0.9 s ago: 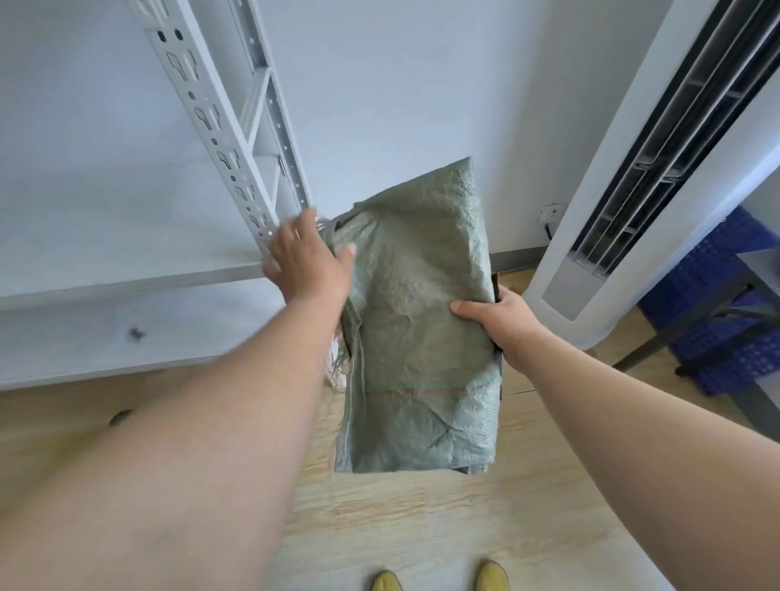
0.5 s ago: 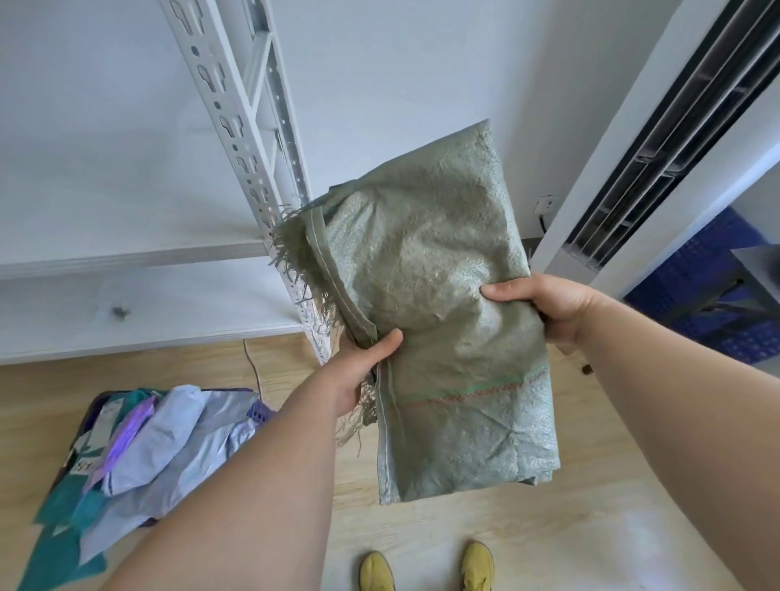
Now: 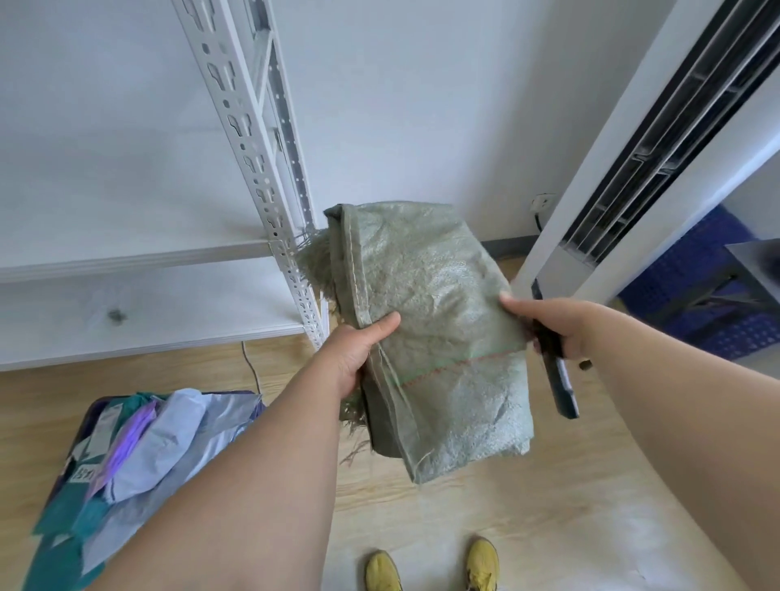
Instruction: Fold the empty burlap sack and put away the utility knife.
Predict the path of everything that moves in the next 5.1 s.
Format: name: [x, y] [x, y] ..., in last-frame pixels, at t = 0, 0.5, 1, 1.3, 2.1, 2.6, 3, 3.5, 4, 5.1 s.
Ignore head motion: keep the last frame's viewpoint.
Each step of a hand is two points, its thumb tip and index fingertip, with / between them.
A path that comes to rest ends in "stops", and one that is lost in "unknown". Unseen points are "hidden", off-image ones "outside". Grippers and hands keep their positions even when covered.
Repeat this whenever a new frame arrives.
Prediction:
green woven sack: [433, 335] [434, 307] [443, 250] [400, 247] [421, 319] [355, 337] [356, 347] stops
black utility knife: [555, 363] [548, 345] [503, 273] [480, 288] [449, 328] [399, 350] [387, 351] [384, 300] [416, 162] outside
left hand: [410, 311]/[390, 327] [424, 300]/[386, 294] [419, 239]/[399, 281] [400, 241]/[406, 264] [409, 308]/[401, 306] [362, 350]/[358, 336] [368, 350]/[365, 347] [374, 285]/[378, 284] [411, 136]/[417, 151] outside
right hand: [491, 301]/[508, 325] [494, 287]/[509, 314] [493, 232]/[500, 240] [451, 259]/[457, 264] [437, 303]/[439, 315] [385, 338]/[381, 331] [376, 343]/[375, 339] [377, 282]/[378, 280] [407, 131]/[405, 131] outside

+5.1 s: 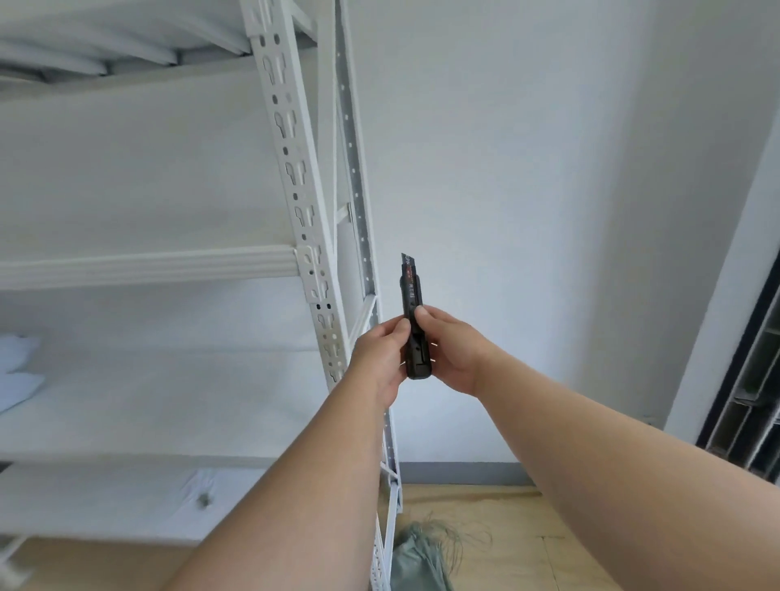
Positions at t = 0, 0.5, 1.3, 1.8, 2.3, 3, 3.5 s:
black utility knife: [414, 319] [376, 372] [377, 383] [327, 434] [243, 440] [270, 418] [296, 421]
left hand: [408, 325]/[417, 320] [370, 376]/[378, 370] [372, 391]/[377, 382] [320, 438]/[331, 425] [237, 431]/[246, 431] [259, 428]/[271, 414] [280, 433]/[293, 423]
right hand: [416, 313]/[398, 319] [374, 365]/[365, 370] [373, 372]/[360, 388] [325, 438]/[311, 432] [241, 456]/[233, 461] [260, 443]/[271, 434] [293, 440]/[293, 433]

